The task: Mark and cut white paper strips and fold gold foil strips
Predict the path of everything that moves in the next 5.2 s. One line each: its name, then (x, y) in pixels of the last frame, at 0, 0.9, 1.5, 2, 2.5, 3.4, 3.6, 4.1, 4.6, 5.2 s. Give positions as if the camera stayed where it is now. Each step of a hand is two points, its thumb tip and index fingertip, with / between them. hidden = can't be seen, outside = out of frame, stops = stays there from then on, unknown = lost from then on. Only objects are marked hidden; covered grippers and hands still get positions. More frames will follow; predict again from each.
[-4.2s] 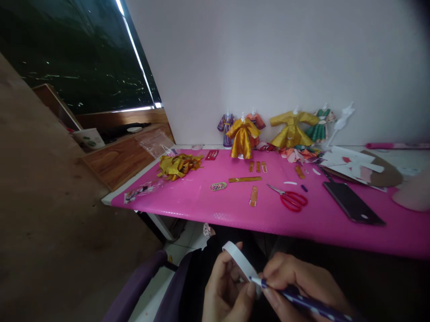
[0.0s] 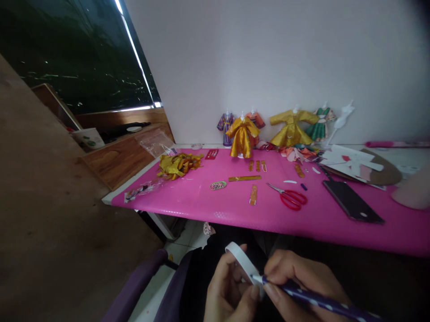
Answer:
white paper strip loop: (245, 262) (244, 262) (245, 262) (246, 264) (246, 264) (250, 264) stops
purple polka-dot pen: (318, 301) (319, 301) (319, 301) (320, 301) (321, 302) (344, 299) (347, 298) (350, 284) (337, 288) (334, 286)
left hand: (260, 286)/(247, 251) (262, 287)/(248, 251) (260, 287)/(247, 252) (263, 291)/(248, 254) (260, 293)/(245, 254) (262, 286)/(250, 252) (262, 287)/(250, 252) (262, 289)/(253, 253) stops

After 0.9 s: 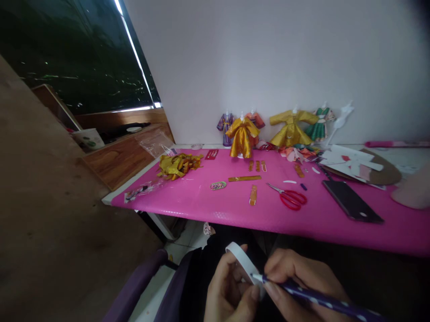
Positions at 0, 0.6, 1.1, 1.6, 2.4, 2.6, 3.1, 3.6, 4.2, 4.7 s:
white paper strip loop: (245, 262) (245, 262) (246, 264) (246, 264) (250, 264) stops
purple polka-dot pen: (318, 300) (318, 300) (320, 301) (321, 301) (344, 299) (347, 298) (349, 283) (336, 287) (333, 286) (333, 285)

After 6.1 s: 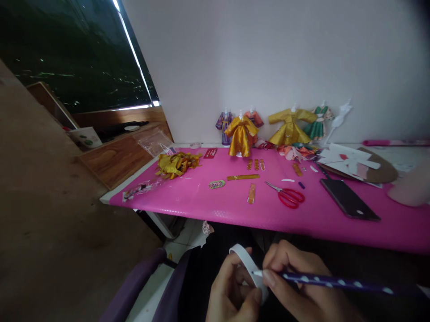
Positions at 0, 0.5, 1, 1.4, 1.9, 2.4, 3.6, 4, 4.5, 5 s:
left hand: (259, 291)/(249, 254) (260, 291)/(250, 255) (260, 292)/(251, 255) (260, 291)/(250, 254) (259, 291)/(250, 255) (260, 291)/(251, 255) (262, 293)/(252, 258) (261, 296)/(254, 260) (265, 300)/(255, 259) (265, 295)/(255, 259)

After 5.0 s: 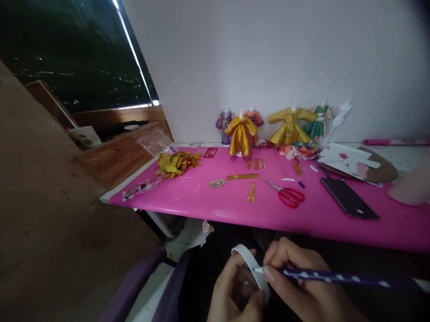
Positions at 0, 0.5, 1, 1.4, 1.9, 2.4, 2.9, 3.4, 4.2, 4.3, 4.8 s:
left hand: (265, 293)/(255, 258) (265, 295)/(256, 259) (266, 294)/(257, 259) (263, 295)/(256, 258) (266, 295)/(256, 259) (264, 296)/(256, 258) (264, 293)/(254, 256) (264, 293)/(254, 257) (267, 300)/(255, 255) stops

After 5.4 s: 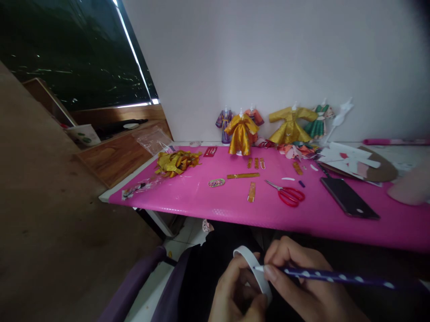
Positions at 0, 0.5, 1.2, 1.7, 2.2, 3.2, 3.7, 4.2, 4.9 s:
white paper strip loop: (255, 267) (256, 269) (245, 271) stops
purple polka-dot pen: (329, 276) (336, 274) (334, 276) (325, 290) (327, 290) (320, 301) stops
left hand: (269, 301)/(259, 259) (265, 301)/(256, 259) (255, 287)/(244, 252) (258, 288)/(245, 252) (252, 287)/(241, 252) (251, 291)/(240, 255) (253, 290)/(242, 255) stops
right hand: (269, 264)/(275, 283) (274, 258)/(278, 275) (280, 273)/(287, 286) (272, 281)/(282, 296) (268, 280)/(278, 288) (265, 282)/(278, 294) (265, 280)/(281, 295) (267, 282)/(282, 299) (265, 277)/(280, 298)

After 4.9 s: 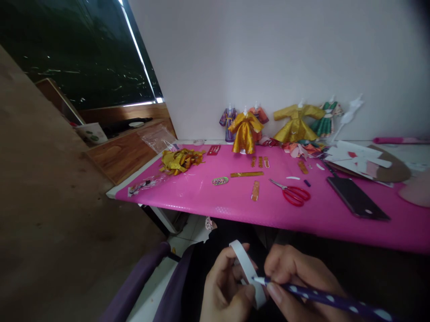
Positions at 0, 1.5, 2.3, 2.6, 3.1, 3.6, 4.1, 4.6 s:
purple polka-dot pen: (325, 299) (326, 298) (325, 298) (324, 298) (328, 294) (328, 294) (328, 295) (324, 288)
right hand: (269, 274)/(285, 295) (271, 275)/(284, 291) (271, 276)/(283, 293) (272, 277)/(285, 295) (275, 274)/(288, 291) (274, 268)/(285, 282) (257, 276)/(276, 284) (273, 268)/(276, 283)

